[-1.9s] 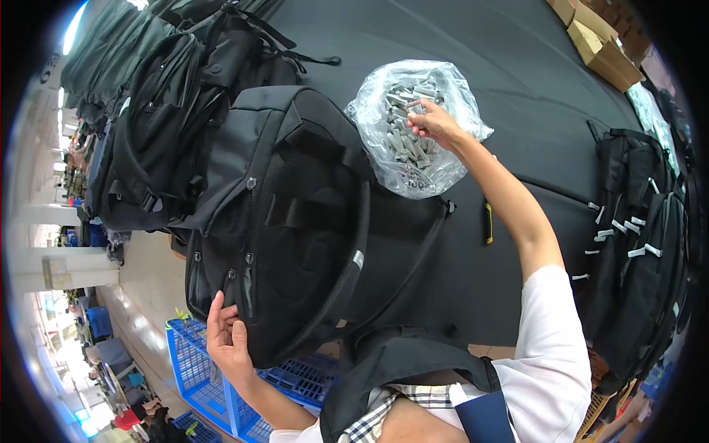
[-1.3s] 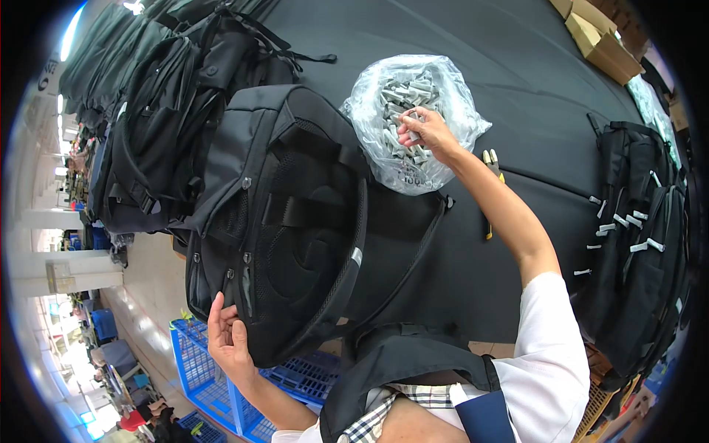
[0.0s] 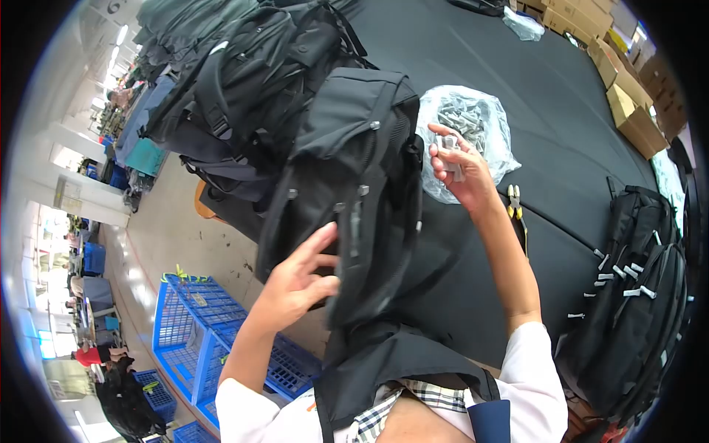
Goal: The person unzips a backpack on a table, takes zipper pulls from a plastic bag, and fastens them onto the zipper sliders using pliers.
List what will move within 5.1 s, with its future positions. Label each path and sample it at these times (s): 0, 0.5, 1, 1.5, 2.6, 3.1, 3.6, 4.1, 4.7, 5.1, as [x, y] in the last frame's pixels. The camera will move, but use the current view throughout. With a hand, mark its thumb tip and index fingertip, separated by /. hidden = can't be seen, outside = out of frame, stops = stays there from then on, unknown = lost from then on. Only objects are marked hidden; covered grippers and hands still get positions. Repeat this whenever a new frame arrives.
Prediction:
black backpack: [346, 199] [351, 207] [380, 201] [379, 198] [380, 201] [383, 195] [389, 212] [388, 202] [384, 206] [379, 202]
white-wrapped zipper pull: [450, 155] hidden hidden hidden hidden hidden hidden hidden hidden [348, 217]
white-wrapped zipper pull: hidden hidden hidden hidden [413, 179] [404, 193] hidden hidden hidden hidden
left hand: [340, 284]/[333, 228] [359, 109]/[352, 74] [398, 82]/[396, 64] [394, 82]/[393, 63] [398, 83]/[396, 64] [398, 84]/[397, 65] [415, 88]/[411, 68] stops
right hand: [444, 148]/[434, 133] [380, 174]/[376, 159] [414, 116]/[418, 108] [400, 126]/[397, 121] [411, 180]/[415, 173] [417, 198]/[411, 191] [409, 216]/[412, 204] [412, 229]/[407, 220] [366, 210]/[369, 203] [357, 208]/[355, 207]

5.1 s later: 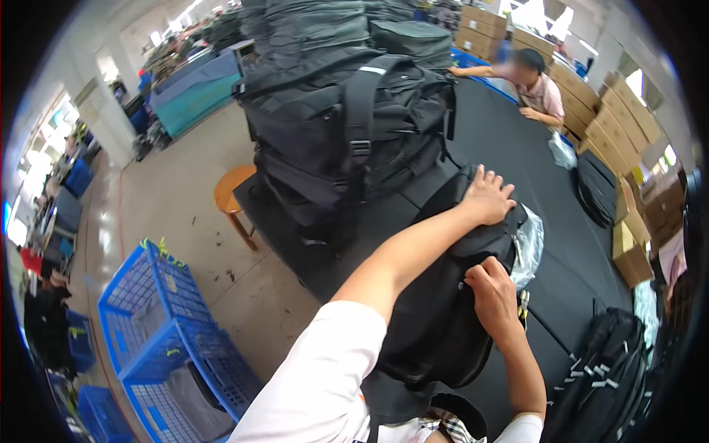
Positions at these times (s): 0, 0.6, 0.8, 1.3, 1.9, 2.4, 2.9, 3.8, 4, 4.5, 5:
black backpack: [449, 277] [445, 281] [445, 282] [455, 281] [468, 291] [456, 283] [450, 282] [479, 289] [473, 280] [480, 294] [488, 297]
yellow and black pliers: [524, 307] [524, 307] [524, 307] [524, 307] [524, 307] [524, 307] [524, 307] [524, 307] [524, 315] [521, 317] [527, 339]
white-wrapped zipper pull: [462, 285] [463, 295] [464, 299] [465, 308] [458, 302] [455, 302] [460, 282] [460, 306] [462, 309] [470, 321] [480, 325]
white-wrapped zipper pull: hidden hidden hidden hidden [528, 267] [534, 278] [537, 280] [541, 283] hidden hidden hidden
white-wrapped zipper pull: hidden hidden hidden [514, 305] [510, 303] [509, 304] [509, 308] [507, 313] [508, 316] [512, 325] [517, 326]
white-wrapped zipper pull: hidden hidden hidden [505, 318] [500, 315] [497, 315] [494, 310] [497, 322] [499, 327] [504, 335] [510, 337]
left hand: [512, 203]/[509, 185] [513, 204]/[510, 185] [513, 203]/[510, 185] [463, 277]/[471, 257] [427, 354]/[430, 330] [437, 349]/[433, 326] [460, 316]/[453, 270] [473, 328]/[466, 296] [471, 321]/[459, 299] [477, 336]/[469, 317] [489, 334]/[483, 316]
right hand: [471, 280]/[474, 279] [462, 291]/[464, 290] [459, 299]/[464, 294] [456, 345]/[469, 316] [450, 361]/[467, 346] [441, 380]/[456, 368] [444, 358]/[458, 360] [519, 342]/[537, 333] [506, 335]/[529, 325] [507, 339]/[526, 325] [509, 367]/[520, 345]

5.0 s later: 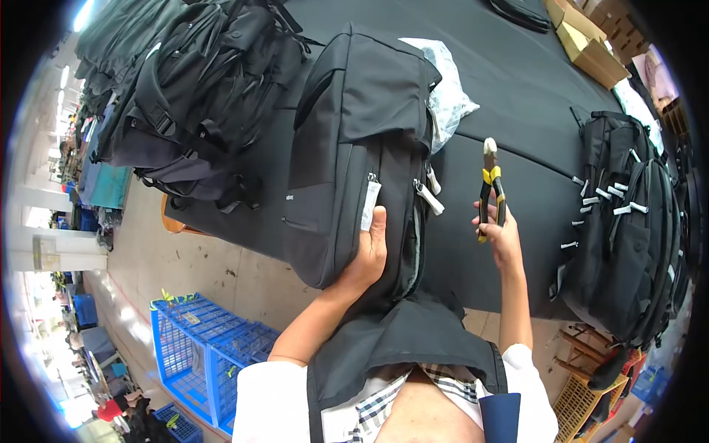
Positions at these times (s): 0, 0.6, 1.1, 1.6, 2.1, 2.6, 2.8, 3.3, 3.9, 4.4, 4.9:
black backpack: [360, 164] [369, 165] [385, 159] [363, 160] [370, 163] [385, 167] [384, 164] [381, 163] [386, 165] [386, 164] [370, 159]
yellow and black pliers: [492, 183] [462, 213] [433, 175] [429, 177] [432, 182] [451, 195] [470, 215] [449, 235] [442, 242] stops
white-wrapped zipper pull: [370, 204] [382, 212] [395, 226] [374, 226] [374, 231] [393, 233] [386, 226] [382, 222] [385, 227] [385, 228] [370, 221]
white-wrapped zipper pull: [433, 181] hidden hidden hidden hidden hidden hidden [451, 204] [453, 210] [453, 210] [436, 204]
white-wrapped zipper pull: [430, 199] hidden hidden hidden hidden hidden hidden [447, 223] [448, 225] [447, 226] [431, 219]
left hand: [388, 211]/[374, 190] [390, 239]/[390, 216] [405, 245]/[410, 219] [379, 253]/[382, 227] [391, 253]/[395, 229] [416, 240]/[417, 226] [406, 231]/[393, 212] [396, 220]/[402, 210] [397, 223]/[415, 221] [398, 225]/[413, 222] [381, 220]/[392, 218]
right hand: [484, 228]/[488, 195] [450, 284]/[444, 246] [440, 261]/[434, 227] [428, 259]/[422, 211] [432, 269]/[423, 212] [444, 280]/[442, 221] [457, 289]/[456, 243] [438, 298]/[432, 273] [432, 304]/[425, 275] [434, 311]/[425, 271] [429, 310]/[430, 258]

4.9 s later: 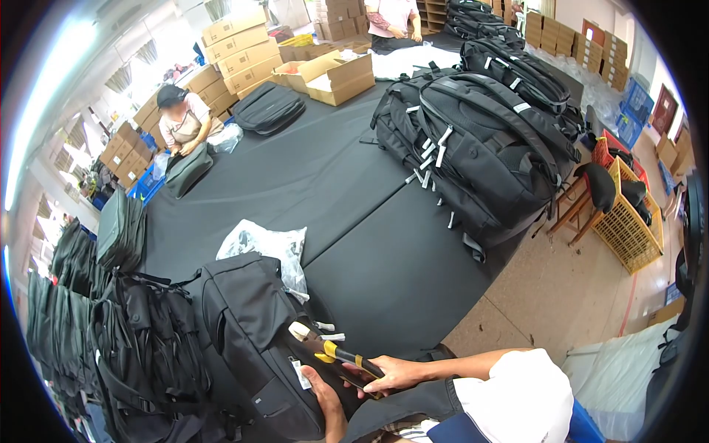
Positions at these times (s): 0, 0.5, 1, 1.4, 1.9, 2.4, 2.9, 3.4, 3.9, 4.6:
black backpack: [264, 343] [264, 344] [262, 346] [265, 347] [268, 343] [267, 319] [271, 330] [270, 357] [271, 353] [266, 350]
yellow and black pliers: [331, 352] [331, 353] [330, 352] [334, 352] [342, 354] [355, 377] [352, 378] [353, 379] [343, 374] [331, 366]
white-wrapped zipper pull: [301, 374] [301, 374] [300, 373] [299, 372] [299, 368] [293, 366] [299, 365] [306, 365] stops
left hand: [302, 369]/[315, 358] [298, 368]/[329, 354] [302, 367]/[326, 353] [298, 367]/[316, 352] [300, 365]/[314, 354] [306, 361]/[311, 349] [303, 360]/[322, 347] [305, 363]/[331, 350] [311, 363]/[327, 350] [307, 365]/[323, 352]
right hand: [366, 391]/[343, 363] [367, 391]/[343, 366] [366, 391]/[341, 364] [369, 392]/[344, 365] [374, 393]/[356, 373] [387, 411]/[377, 403] [383, 416]/[363, 395] [386, 412]/[362, 388] [377, 404]/[355, 385] [361, 396]/[345, 387]

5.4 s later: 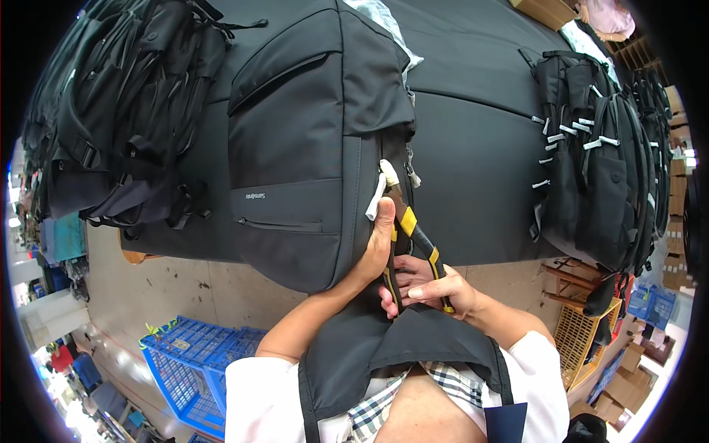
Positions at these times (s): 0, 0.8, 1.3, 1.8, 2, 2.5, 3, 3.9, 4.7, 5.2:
black backpack: [318, 144] [317, 140] [317, 141] [318, 136] [317, 134] [311, 134] [278, 144] [291, 137] [283, 140] [257, 162]
yellow and black pliers: [403, 227] [408, 237] [403, 215] [404, 209] [404, 207] [399, 212] [418, 189] [376, 212] [371, 189] [371, 196]
white-wrapped zipper pull: [377, 196] [322, 187] [316, 190] [317, 193] [314, 193] [315, 196] [239, 205] [259, 210] [263, 211] [274, 208]
white-wrapped zipper pull: hidden hidden hidden hidden hidden hidden [335, 73] [353, 81] [347, 76] hidden
white-wrapped zipper pull: hidden [396, 147] [397, 144] hidden hidden hidden [342, 148] [360, 152] [368, 148] hidden
white-wrapped zipper pull: hidden [397, 163] hidden hidden hidden hidden [335, 171] [340, 185] [338, 170] [340, 173]
left hand: [374, 203]/[388, 189] [355, 176]/[344, 161] [353, 175]/[348, 157] [351, 175]/[355, 167] [350, 176]/[347, 163] [363, 179]/[340, 156] [275, 183]/[259, 162] [300, 192]/[282, 168] [303, 189]/[285, 163] [300, 196]/[332, 192]
right hand: [420, 295]/[380, 270] [435, 306]/[399, 257] [438, 285]/[396, 241] [432, 271]/[396, 239] [436, 269]/[395, 242] [427, 282]/[379, 248] [447, 274]/[400, 209] [420, 280]/[368, 235] [411, 259]/[371, 214] [409, 254]/[367, 232]

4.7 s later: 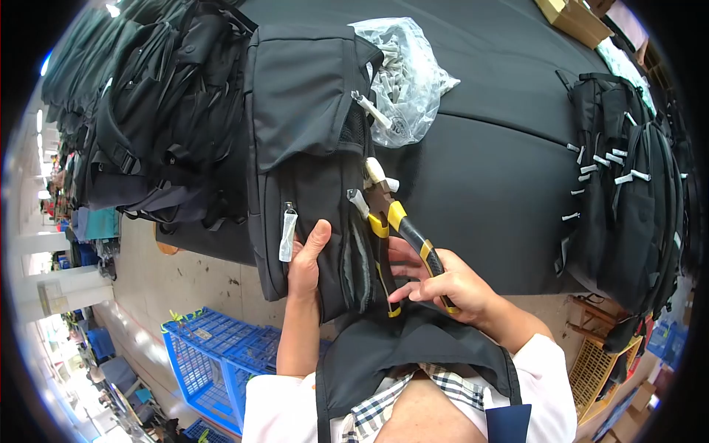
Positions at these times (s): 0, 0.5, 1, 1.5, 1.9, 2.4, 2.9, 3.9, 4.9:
black backpack: [310, 172] [286, 190] [281, 188] [302, 182] [319, 173] [330, 160] [333, 153] [339, 158] [331, 154]
yellow and black pliers: [390, 224] [388, 232] [387, 233] [392, 243] [421, 203] [413, 174] [414, 165] [407, 168] [397, 167]
white-wrapped zipper pull: [288, 236] [299, 233] [302, 231] [295, 234] [296, 240] [312, 247] [319, 248] [322, 237] [314, 233]
white-wrapped zipper pull: [372, 111] hidden hidden hidden [384, 120] hidden hidden hidden hidden
white-wrapped zipper pull: [360, 204] [362, 206] [364, 209] [367, 211] [374, 223] [381, 221] hidden hidden hidden
left hand: [325, 221]/[312, 192] [322, 226]/[353, 223] [324, 225]/[351, 225] [327, 225]/[328, 209] [333, 227]/[329, 205] [352, 234]/[358, 214] [357, 232]/[375, 221] [385, 135]/[431, 78] [356, 133]/[429, 95]
right hand: [419, 294]/[389, 246] [417, 290]/[383, 263] [415, 297]/[381, 270] [423, 317]/[388, 266] [455, 287]/[409, 225] [448, 244]/[405, 200] [448, 232]/[403, 189] [439, 238]/[397, 195] [433, 230]/[392, 189]

